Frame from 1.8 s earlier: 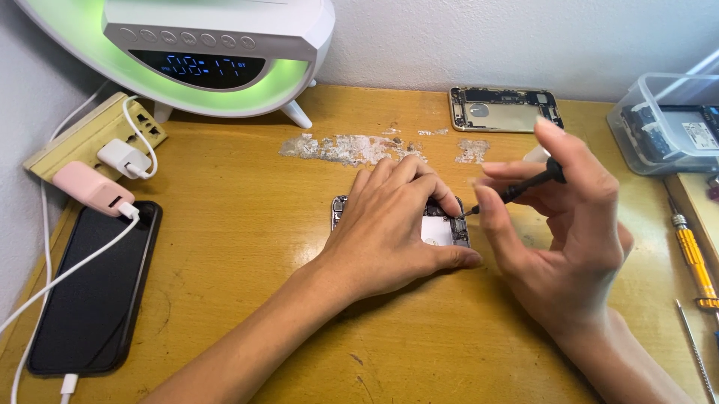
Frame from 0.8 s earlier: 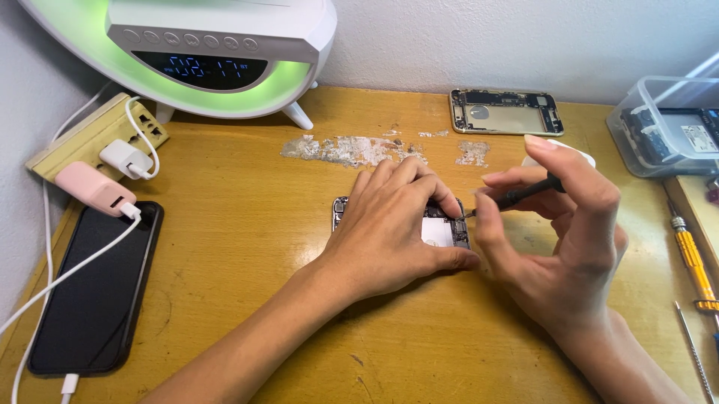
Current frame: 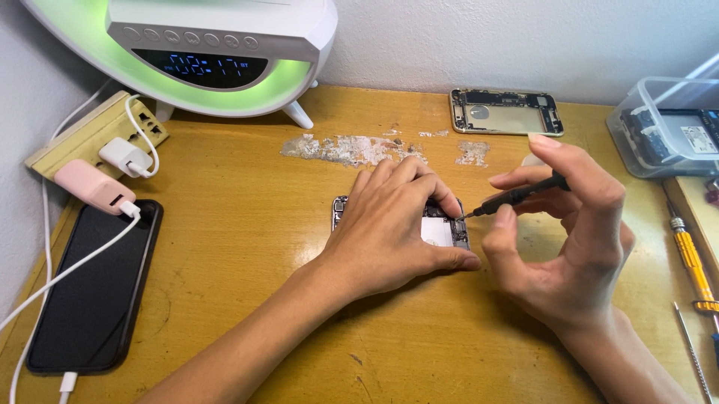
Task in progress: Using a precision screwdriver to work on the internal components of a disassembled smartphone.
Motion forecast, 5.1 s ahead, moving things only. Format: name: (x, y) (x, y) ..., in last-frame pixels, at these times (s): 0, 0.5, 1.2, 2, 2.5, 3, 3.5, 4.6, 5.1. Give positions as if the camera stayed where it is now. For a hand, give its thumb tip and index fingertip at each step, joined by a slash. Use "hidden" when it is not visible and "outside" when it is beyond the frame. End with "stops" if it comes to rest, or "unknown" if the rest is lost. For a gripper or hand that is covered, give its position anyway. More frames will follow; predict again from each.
black precision screwdriver: (517, 195) (518, 196) (528, 192) (519, 192) (535, 183) (557, 166) (563, 165) (561, 174) (534, 193)
left hand: (478, 266)/(455, 216) (480, 267)/(455, 216) (476, 265)/(455, 216) (444, 240)/(452, 218) (457, 222)/(453, 217) (463, 191)/(451, 198) (477, 164)/(464, 167) (457, 164)/(451, 168) (436, 189)/(424, 189)
right hand: (504, 198)/(547, 150) (489, 192)/(557, 143) (497, 185)/(570, 142) (480, 196)/(547, 141) (503, 177)/(578, 130) (538, 149)/(614, 113) (537, 148)/(616, 114) (535, 155)/(615, 117) (504, 179)/(566, 135)

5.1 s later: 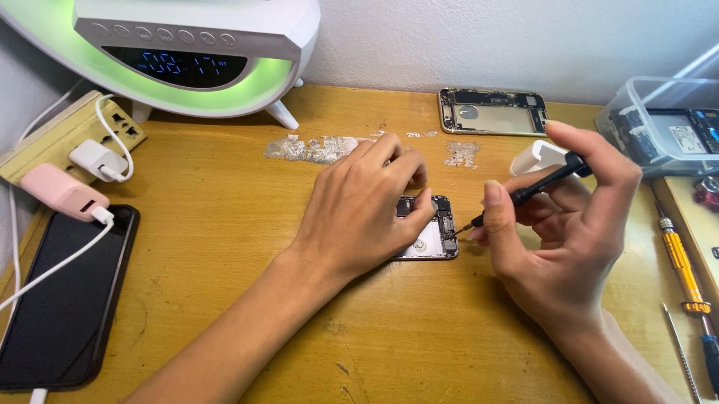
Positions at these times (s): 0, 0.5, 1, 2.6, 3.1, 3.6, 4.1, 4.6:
black precision screwdriver: (521, 195) (517, 195) (508, 210) (514, 201) stops
left hand: (423, 191)/(410, 191) (424, 193)/(413, 191) (426, 198)/(433, 187) unknown
right hand: (490, 181)/(554, 135) (482, 187)/(548, 140) (478, 211)/(523, 173) (480, 193)/(536, 155) (475, 192)/(539, 154) (484, 193)/(537, 155) (488, 202)/(540, 158) (491, 201)/(543, 147)

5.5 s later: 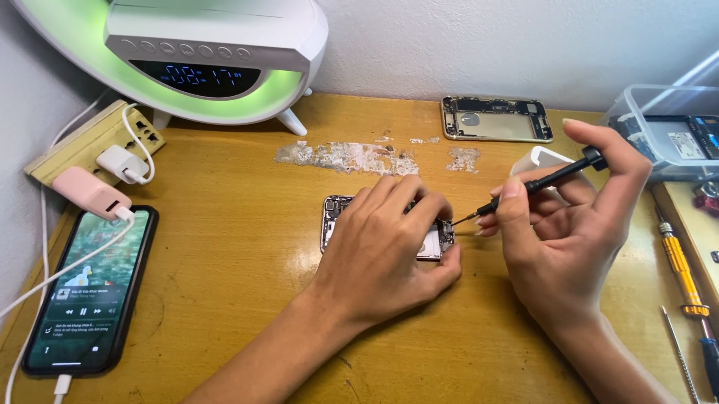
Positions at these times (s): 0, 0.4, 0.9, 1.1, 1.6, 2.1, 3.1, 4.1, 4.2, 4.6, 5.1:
black precision screwdriver: (529, 189) (519, 191) (523, 189) (535, 184) (538, 180) (535, 180) (536, 181) (537, 185) (538, 184) (514, 205) (514, 209)
left hand: (453, 245)/(438, 220) (451, 244)/(438, 225) (445, 237)/(437, 228) (450, 235)/(439, 229) (430, 229)/(434, 238) (422, 229)/(432, 236) (426, 161)/(442, 157) (439, 163)/(442, 155) (435, 165)/(435, 157) (444, 230)/(441, 207) (459, 262)/(427, 219)
right hand: (510, 180)/(570, 136) (499, 183)/(554, 137) (504, 180)/(561, 137) (517, 167)/(576, 133) (522, 163)/(577, 133) (521, 164)/(575, 134) (522, 163)/(574, 135) (516, 168)/(585, 124) (515, 169)/(587, 122) (488, 194)/(545, 141) (491, 197)/(540, 153)

